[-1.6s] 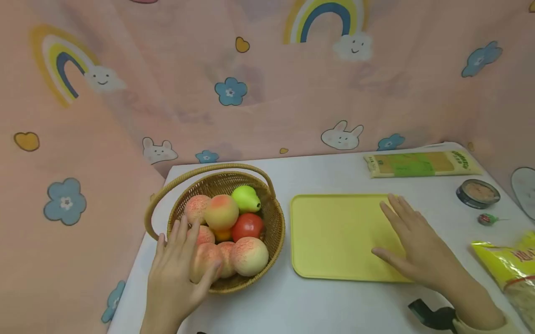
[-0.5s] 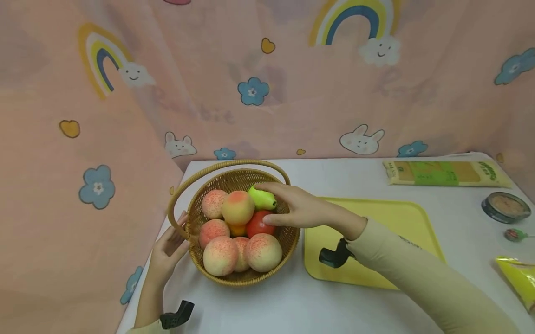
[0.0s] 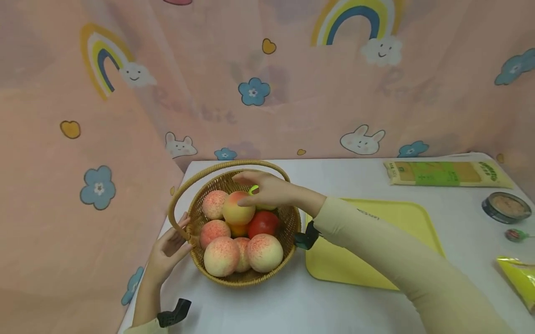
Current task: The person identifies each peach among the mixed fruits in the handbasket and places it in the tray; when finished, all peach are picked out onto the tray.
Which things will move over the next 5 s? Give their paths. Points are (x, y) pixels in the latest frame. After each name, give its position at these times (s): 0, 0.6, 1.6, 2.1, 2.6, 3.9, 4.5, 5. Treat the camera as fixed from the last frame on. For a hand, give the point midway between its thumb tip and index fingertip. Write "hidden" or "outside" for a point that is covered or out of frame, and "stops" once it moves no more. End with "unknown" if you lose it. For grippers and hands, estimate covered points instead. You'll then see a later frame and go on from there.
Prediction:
smooth yellow-pink peach: (238, 209) (238, 209) (233, 209) (233, 206) (280, 210) (325, 204) (323, 199) (323, 199)
right hand: (244, 190) (242, 195) (240, 208) (240, 205) (290, 210) (334, 202) (340, 193) (323, 200)

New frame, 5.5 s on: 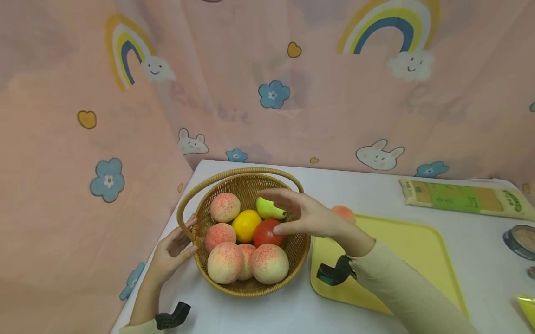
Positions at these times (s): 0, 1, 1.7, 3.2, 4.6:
speckled pink peach: (225, 207) (225, 207) (224, 205) (249, 216) (385, 223)
right hand: (273, 210) (228, 195) (230, 202) (257, 212) (392, 216)

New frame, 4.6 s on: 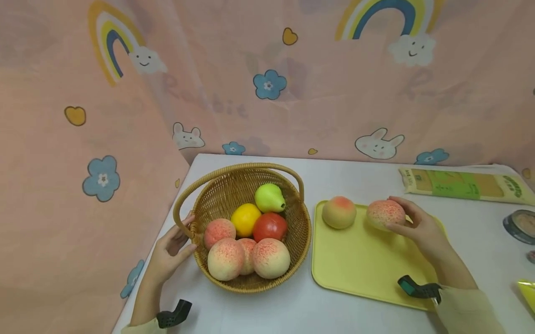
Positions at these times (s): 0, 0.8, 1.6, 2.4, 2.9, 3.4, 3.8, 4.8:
speckled pink peach: (271, 258) (271, 258) (271, 258) (271, 258) (271, 258) (270, 258) (270, 258) (306, 238)
right hand: (392, 207) (391, 211) (387, 208) (296, 234) (269, 246) (271, 255) (271, 257) (313, 236)

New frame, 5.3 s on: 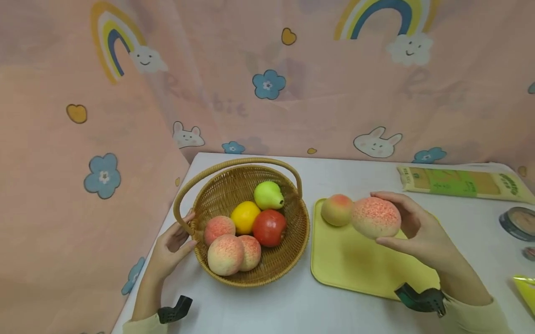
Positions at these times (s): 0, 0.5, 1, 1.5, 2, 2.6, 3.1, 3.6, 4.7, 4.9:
speckled pink peach: (375, 218) (421, 214) (429, 217) (427, 221) (426, 224) stops
right hand: (383, 216) (428, 211) (434, 208) (432, 214) (431, 217) (447, 204) (390, 209) (299, 231) (232, 246) (233, 249)

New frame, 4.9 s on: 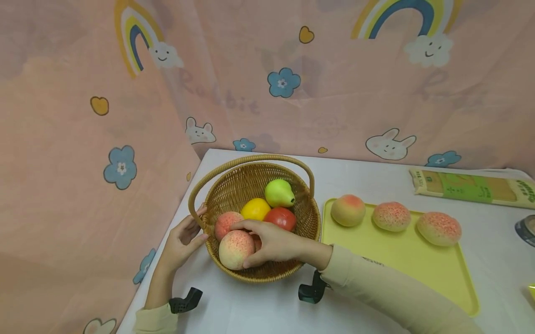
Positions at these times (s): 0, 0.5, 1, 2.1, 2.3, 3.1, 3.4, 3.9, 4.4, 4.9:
speckled pink peach: (237, 250) (239, 250) (252, 239) (351, 236) (358, 244) (356, 250) (353, 251) (354, 254) (351, 260) (351, 260)
right hand: (244, 245) (245, 247) (255, 236) (357, 234) (364, 242) (356, 249) (355, 249) (356, 250) (359, 240) (324, 222)

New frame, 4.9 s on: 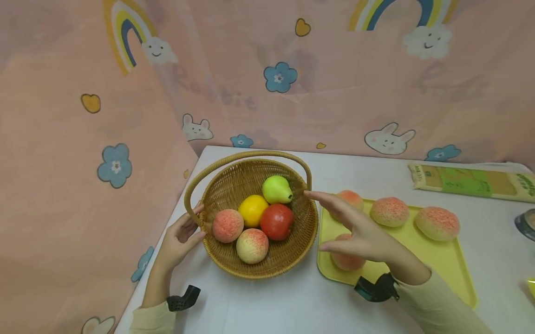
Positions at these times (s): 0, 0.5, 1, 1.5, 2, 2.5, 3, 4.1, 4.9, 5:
deep pink peach: (227, 225) (227, 225) (227, 225) (226, 227) (226, 225) (229, 215) (260, 210) (387, 241) (399, 260) (397, 258)
right hand: (321, 219) (258, 197) (229, 205) (230, 226) (231, 224) (233, 212) (266, 207) (396, 235) (404, 251) (404, 250)

